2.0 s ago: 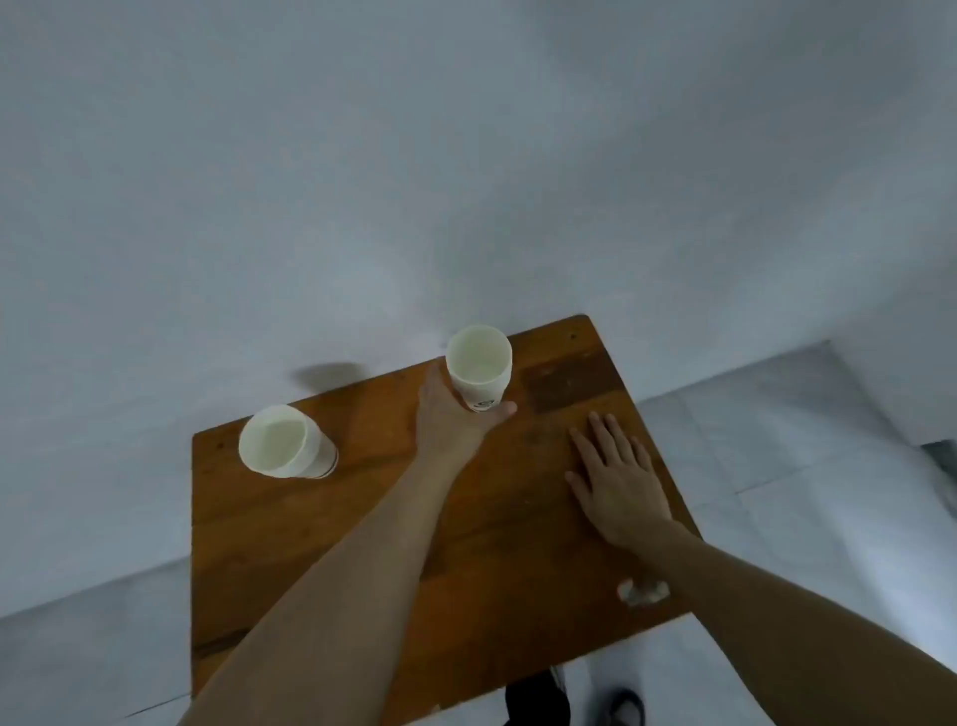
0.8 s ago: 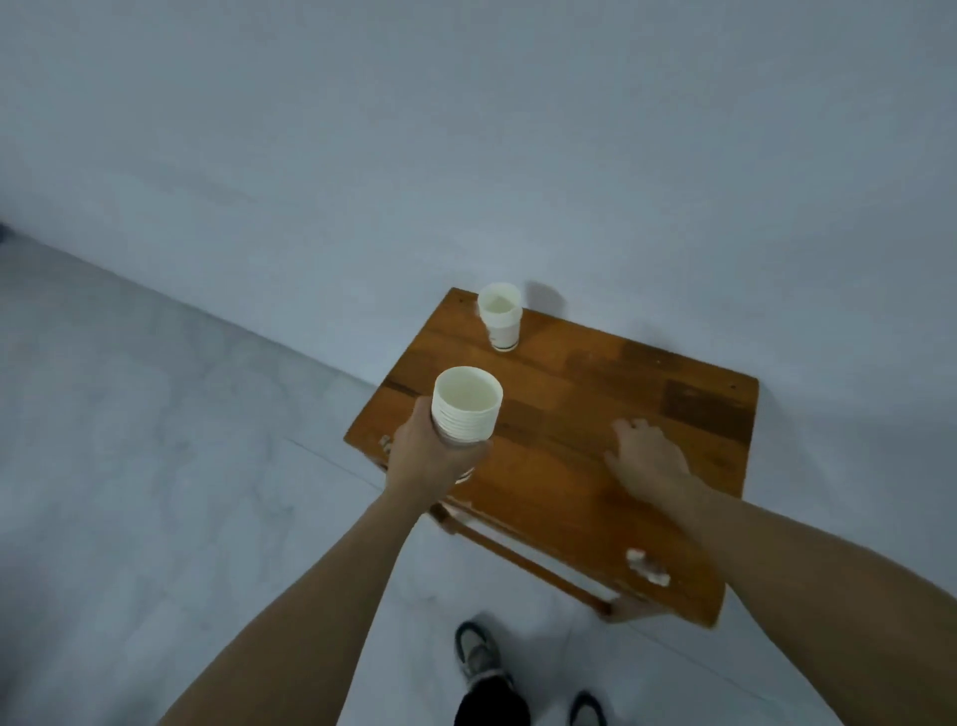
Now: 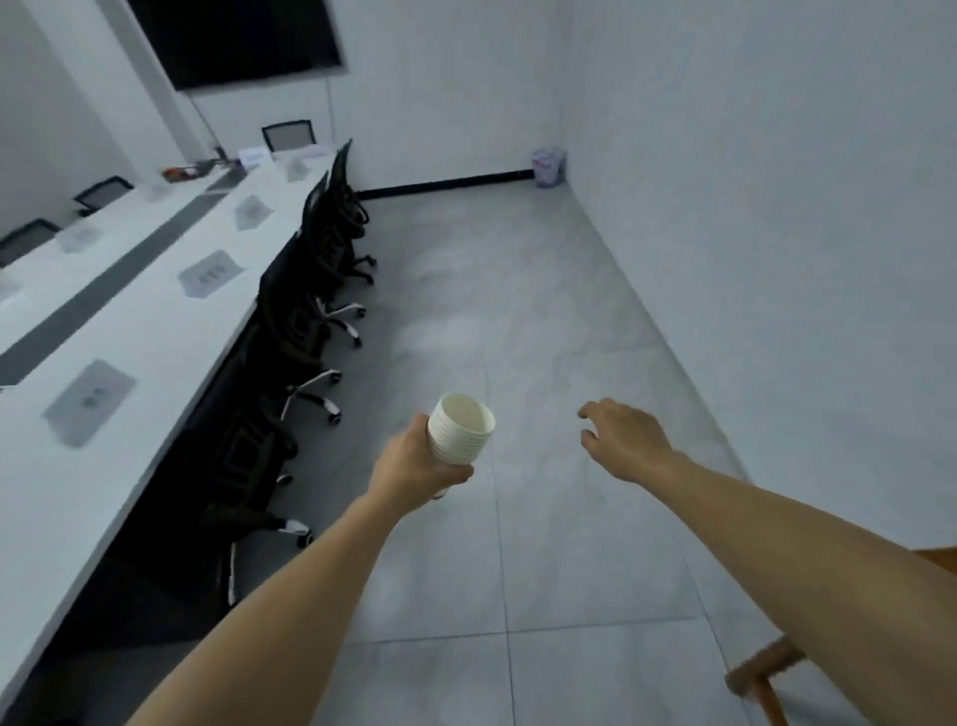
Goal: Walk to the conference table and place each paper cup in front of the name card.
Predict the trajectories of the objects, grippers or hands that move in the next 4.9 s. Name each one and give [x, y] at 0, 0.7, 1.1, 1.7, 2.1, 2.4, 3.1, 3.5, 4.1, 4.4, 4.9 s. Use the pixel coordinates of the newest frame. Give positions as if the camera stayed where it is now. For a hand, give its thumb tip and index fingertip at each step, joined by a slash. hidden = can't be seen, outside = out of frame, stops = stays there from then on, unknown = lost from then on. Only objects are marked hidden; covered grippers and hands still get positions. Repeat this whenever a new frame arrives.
stack of white paper cups: [458, 436] [197, 389] [99, 392] [73, 364] [63, 363] [35, 379] outside [7, 426] [47, 332] [139, 274] [210, 232]
white paper cup: hidden hidden hidden hidden hidden hidden outside [45, 400] stops
left hand: [469, 468]/[438, 432] [225, 397]/[186, 395] [125, 397]/[87, 405] [98, 364]/[68, 365] [86, 359]/[64, 365] [58, 372]/[34, 383] [24, 409]/[1, 424] [27, 412]/[10, 436] [69, 330]/[44, 337] [154, 275]/[133, 278] [222, 234]/[207, 235]
right hand: [583, 424]/[581, 408] [273, 338]/[270, 336] [162, 346]/[160, 351] [92, 334]/[84, 339] [74, 333]/[71, 340] [46, 348]/[47, 354] [7, 361]/[7, 366] [56, 381]/[54, 394] [109, 318]/[102, 325] [187, 262]/[182, 267] [251, 217]/[247, 221]

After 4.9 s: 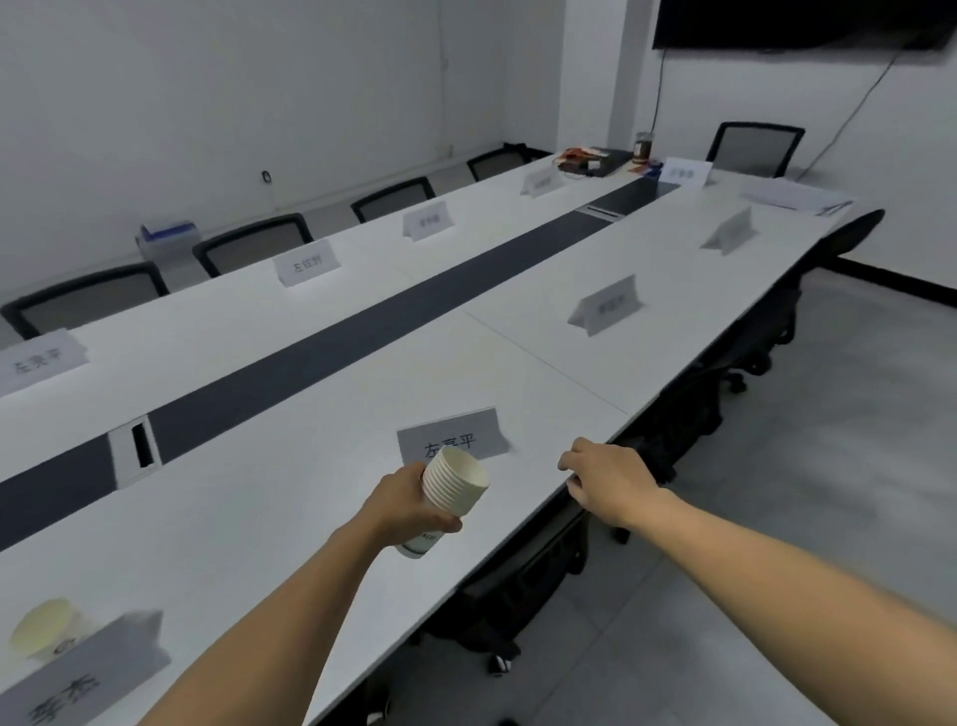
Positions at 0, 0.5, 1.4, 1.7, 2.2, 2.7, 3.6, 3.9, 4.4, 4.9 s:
stack of white paper cups: [447, 493] [452, 430] [427, 422] [417, 400] [399, 399] [380, 436] [536, 324] [648, 322] [684, 283] [659, 260]
white paper cup: hidden hidden hidden hidden [405, 374] [416, 390] [417, 399] stops
left hand: [459, 527]/[443, 485] [468, 451]/[454, 426] [448, 428]/[417, 426] [441, 409]/[411, 403] [418, 407]/[393, 402] [399, 445]/[371, 439] [549, 339]/[528, 321] [663, 338]/[637, 319] [697, 298]/[678, 283] [671, 270]/[652, 259]
right hand: [566, 472]/[558, 460] [540, 409]/[532, 400] [465, 377]/[454, 378] [445, 383]/[427, 384] [433, 373]/[431, 368] [431, 380]/[430, 391] [589, 312]/[581, 313] [696, 301]/[682, 300] [716, 275]/[702, 273] [683, 254]/[679, 255]

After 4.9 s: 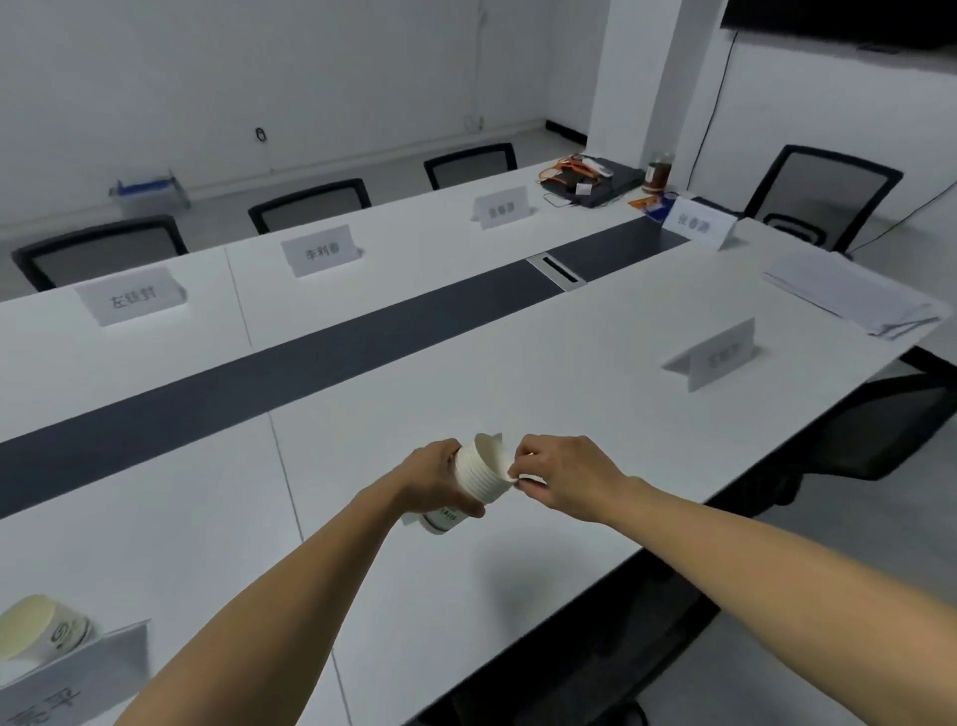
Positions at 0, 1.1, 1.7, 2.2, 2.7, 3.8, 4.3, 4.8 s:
stack of white paper cups: [476, 477] [423, 475] [407, 482] [404, 493] [573, 429] [835, 317] [787, 294] [754, 312]
white paper cup: hidden [430, 449] [430, 397] [449, 429] stops
left hand: [483, 512]/[473, 465] [448, 496]/[415, 471] [429, 503]/[396, 482] [428, 510]/[397, 494] [594, 456]/[561, 426] [849, 339]/[819, 313] [809, 311]/[769, 290] [781, 325]/[740, 312]
right hand: [517, 481]/[514, 477] [456, 458]/[465, 444] [448, 392]/[450, 396] [466, 426]/[455, 428] [617, 393]/[608, 394] [897, 293]/[884, 301] [794, 274]/[788, 274] [757, 281]/[757, 282]

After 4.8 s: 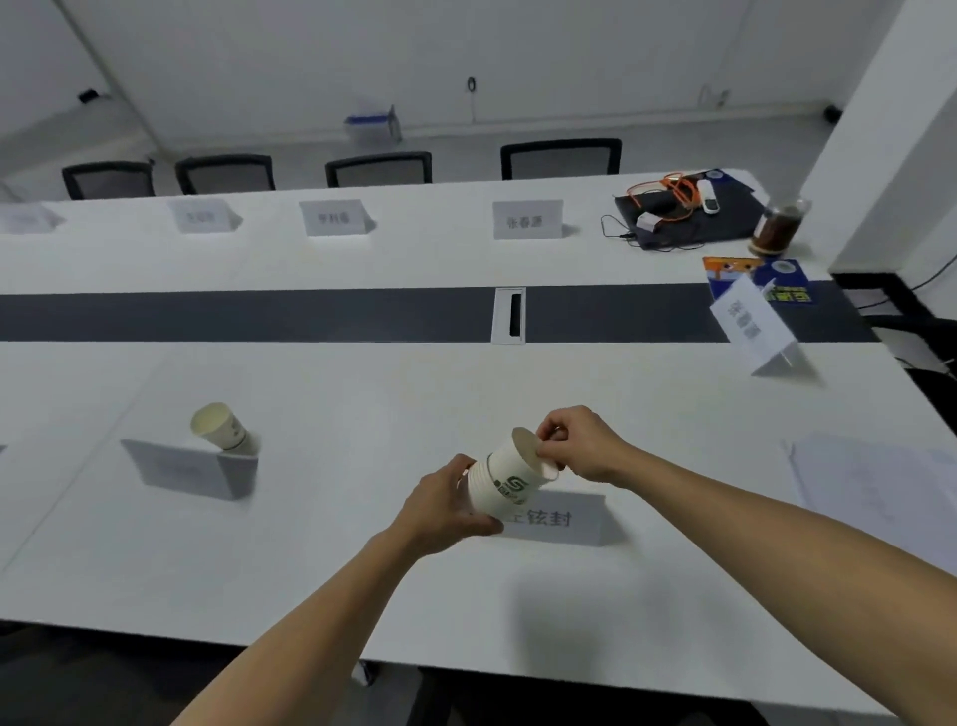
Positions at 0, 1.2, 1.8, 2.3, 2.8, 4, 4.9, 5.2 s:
stack of white paper cups: [490, 488] [584, 467] outside outside outside [938, 344] [831, 345] [796, 363]
white paper cup: [520, 463] [546, 458] stops
white paper cup: hidden hidden hidden hidden hidden hidden [844, 294] [759, 281]
left hand: [498, 529]/[483, 477] [587, 511]/[580, 448] outside outside outside outside/[908, 341] [865, 357]/[812, 344] [831, 372]/[776, 365]
right hand: [542, 449]/[540, 451] [724, 463]/[731, 449] outside outside outside [938, 307]/[926, 306] [820, 286]/[813, 288] [751, 269]/[744, 268]

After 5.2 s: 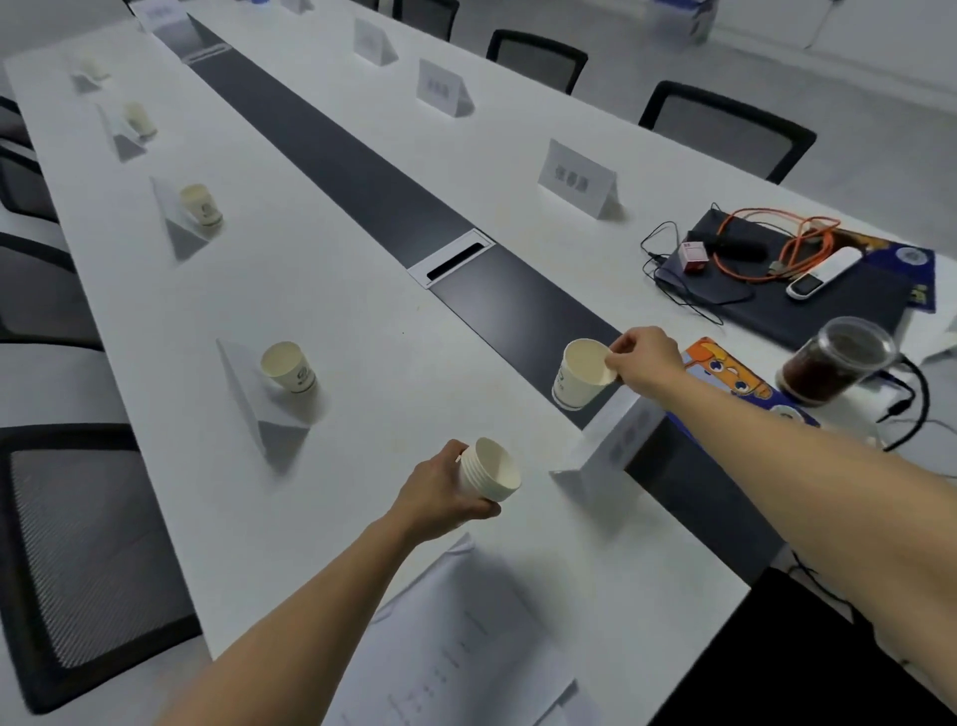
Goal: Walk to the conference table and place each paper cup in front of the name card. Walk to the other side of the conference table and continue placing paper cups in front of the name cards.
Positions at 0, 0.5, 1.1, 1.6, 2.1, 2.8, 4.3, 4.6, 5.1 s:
stack of white paper cups: [486, 472] [446, 483] [307, 577] outside outside outside outside outside outside
white paper cup: [583, 374] [570, 386] [581, 407] hidden hidden hidden hidden hidden hidden
left hand: [497, 508]/[476, 457] [467, 518]/[436, 471] [338, 616]/[297, 561] outside outside outside outside outside outside
right hand: [611, 361]/[611, 356] [594, 376]/[596, 364] [461, 413]/[462, 396] outside outside outside outside outside outside

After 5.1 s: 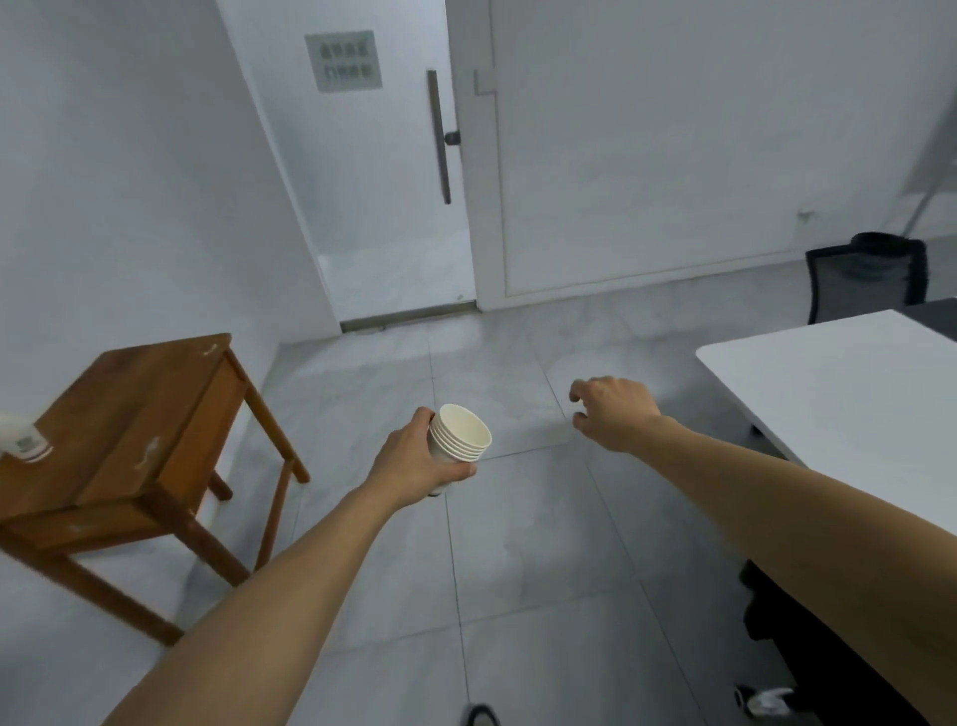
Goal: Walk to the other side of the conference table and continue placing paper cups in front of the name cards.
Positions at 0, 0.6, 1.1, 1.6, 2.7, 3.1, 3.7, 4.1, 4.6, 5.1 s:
stack of white paper cups: [456, 439] [538, 266] [606, 203] [705, 180] outside outside outside outside outside [894, 147]
left hand: [477, 468]/[445, 428] [545, 280]/[534, 263] [609, 214]/[603, 202] [701, 189]/[705, 179] [946, 193]/outside outside outside outside outside [885, 154]/[898, 146]
right hand: [576, 409]/[573, 392] [610, 274]/[612, 269] [663, 217]/[668, 215] [757, 200]/[766, 202] outside outside outside outside outside [953, 171]/outside

